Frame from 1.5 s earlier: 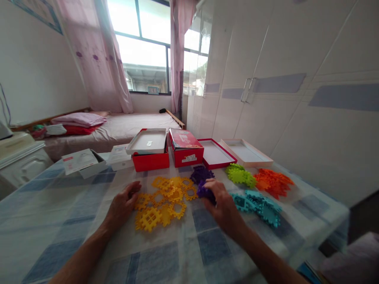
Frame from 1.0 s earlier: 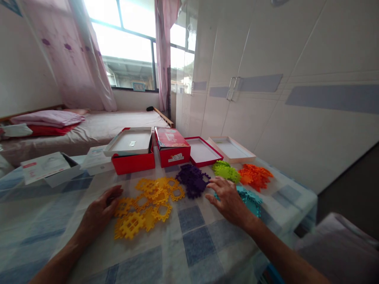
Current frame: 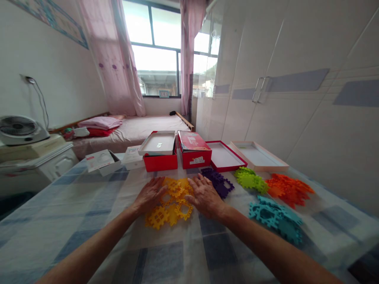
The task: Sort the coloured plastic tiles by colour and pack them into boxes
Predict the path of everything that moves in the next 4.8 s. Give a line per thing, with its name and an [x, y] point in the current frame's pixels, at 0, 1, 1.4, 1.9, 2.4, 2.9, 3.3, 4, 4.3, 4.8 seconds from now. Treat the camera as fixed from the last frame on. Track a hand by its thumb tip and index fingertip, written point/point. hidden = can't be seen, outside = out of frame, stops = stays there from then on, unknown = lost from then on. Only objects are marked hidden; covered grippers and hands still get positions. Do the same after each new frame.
pile of yellow tiles: [171, 202] [178, 214] [182, 214] [181, 227] [183, 230] [185, 230] [195, 230] stops
pile of teal tiles: [276, 219] [276, 219] [276, 219] [276, 219] [276, 219] [276, 219] [276, 219] [276, 219] [273, 217] [266, 219]
left hand: [166, 188]/[165, 181] [168, 206]/[169, 193] [176, 192]/[178, 184] [192, 190]/[189, 176] [184, 197]/[194, 189] [176, 255]/[175, 210] [198, 244]/[188, 209] [185, 221]/[186, 197] [178, 191]/[178, 186] [180, 194]/[180, 189]
right hand: [184, 196]/[188, 180] [200, 196]/[193, 186] [218, 194]/[211, 184] [212, 206]/[210, 206] [205, 239]/[200, 238] [200, 247]/[204, 215] [205, 239]/[208, 212] [224, 239]/[224, 208] [290, 208]/[287, 201] [281, 211]/[277, 200]

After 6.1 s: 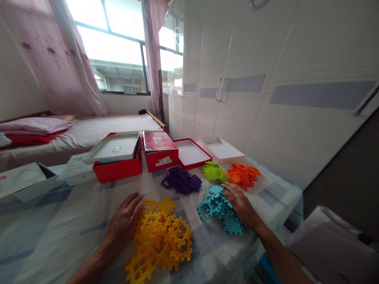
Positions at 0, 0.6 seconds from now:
right hand: [225, 192]/[221, 186] [219, 221]/[218, 198]

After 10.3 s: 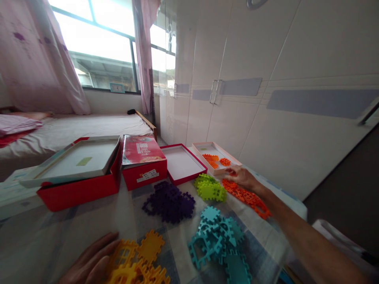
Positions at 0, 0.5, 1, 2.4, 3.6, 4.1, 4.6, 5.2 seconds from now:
bunch of orange tiles: [235, 189] [232, 183] [221, 157] hidden hidden hidden hidden hidden
bunch of orange tiles: hidden hidden [247, 195] [247, 195] [245, 192] [223, 161] hidden hidden
right hand: [225, 176]/[223, 170] [237, 189]/[227, 185] [227, 156]/[229, 150] [233, 164]/[238, 159] [238, 189]/[243, 195] [233, 160]/[236, 162] [236, 176]/[237, 178] [201, 165]/[199, 159]

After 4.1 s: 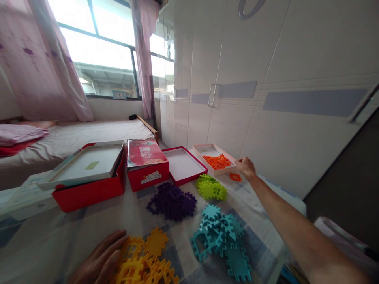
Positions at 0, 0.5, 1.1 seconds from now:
right hand: [232, 160]/[235, 162] [236, 175]/[236, 177] [201, 165]/[199, 160]

